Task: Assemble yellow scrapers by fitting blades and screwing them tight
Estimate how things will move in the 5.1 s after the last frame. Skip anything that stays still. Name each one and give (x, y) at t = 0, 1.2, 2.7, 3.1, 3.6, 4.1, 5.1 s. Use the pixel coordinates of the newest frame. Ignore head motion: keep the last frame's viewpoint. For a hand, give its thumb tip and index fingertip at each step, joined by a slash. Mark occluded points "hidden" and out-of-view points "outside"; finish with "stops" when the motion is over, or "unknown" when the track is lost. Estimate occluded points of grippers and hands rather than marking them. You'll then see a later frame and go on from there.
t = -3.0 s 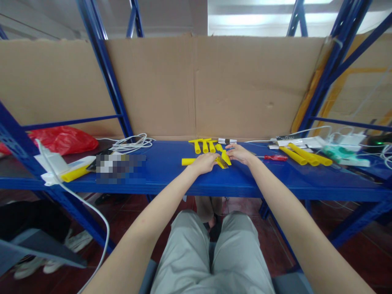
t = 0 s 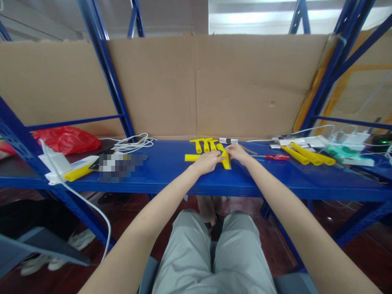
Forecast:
yellow blade clamp plate: (226, 160) (226, 161) (219, 153) (219, 154) (220, 157) (221, 156) (223, 158)
left hand: (219, 160)/(225, 159) (220, 161)/(226, 155) (210, 154)/(217, 146) (210, 155)/(217, 147) (211, 156)/(219, 151) (214, 157)/(222, 153) (214, 160)/(222, 155)
right hand: (224, 150)/(224, 151) (223, 151)/(223, 151) (219, 154)/(220, 153) (218, 155)/(220, 155) (218, 159)/(222, 159) (244, 151)/(241, 149) (234, 151)/(229, 147)

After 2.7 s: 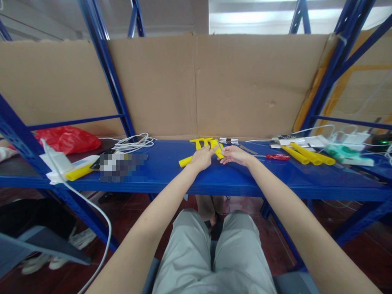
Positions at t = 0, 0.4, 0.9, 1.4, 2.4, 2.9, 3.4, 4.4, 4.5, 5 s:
yellow blade clamp plate: (219, 153) (219, 153) (220, 157) (221, 156) (223, 158) (223, 158) (224, 158) stops
left hand: (210, 153)/(217, 146) (210, 155)/(217, 147) (211, 156)/(219, 151) (214, 157)/(222, 153) (214, 159)/(222, 155) (214, 159)/(223, 155) (215, 159)/(224, 155) stops
right hand: (219, 154)/(220, 153) (218, 155)/(220, 155) (219, 159)/(222, 159) (244, 151)/(241, 149) (234, 151)/(229, 147) (234, 149)/(231, 150) (232, 149)/(232, 151) (223, 150)/(222, 152) stops

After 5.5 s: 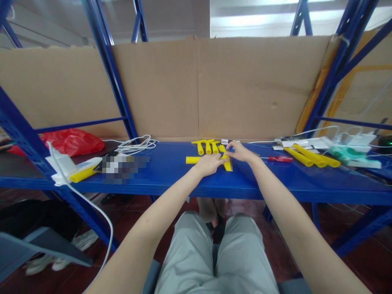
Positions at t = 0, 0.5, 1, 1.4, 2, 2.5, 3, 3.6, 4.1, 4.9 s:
yellow scraper with long handle: (209, 161) (207, 160) (204, 160) (204, 160) (203, 158) (204, 159) (204, 160) (205, 159) (203, 157) (201, 156)
yellow blade clamp plate: (227, 163) (225, 160) (223, 158) (222, 158) (222, 154) (223, 156) (224, 156) (224, 157) (223, 152) (219, 149)
left hand: (217, 162)/(228, 159) (217, 160)/(226, 156) (217, 158)/(221, 152) (215, 160)/(220, 152) (213, 157)/(219, 151) (214, 159)/(220, 153) (215, 159)/(221, 153) (216, 159)/(222, 154) (213, 156)/(221, 147) (211, 153)/(217, 144)
right hand: (226, 152)/(225, 149) (225, 151)/(224, 149) (221, 158)/(217, 154) (220, 159)/(219, 157) (244, 149)/(240, 145) (239, 153)/(236, 149) (240, 150)/(236, 149) (234, 151)/(234, 151) (236, 153)/(234, 153) (235, 154)/(232, 154)

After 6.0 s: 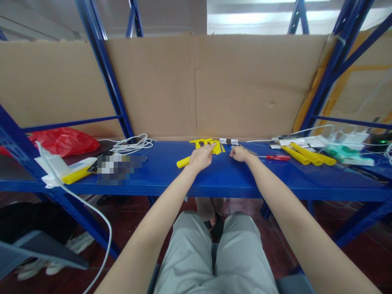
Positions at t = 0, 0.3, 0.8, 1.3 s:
yellow scraper with long handle: (199, 155) (200, 156) (207, 162) (205, 164)
left hand: (209, 152)/(215, 143) (212, 155)/(219, 148) (217, 155)/(220, 154) (215, 154)/(218, 152)
right hand: (232, 155)/(229, 156) (230, 151)/(228, 153) (227, 148)/(227, 151) (220, 151)/(222, 153)

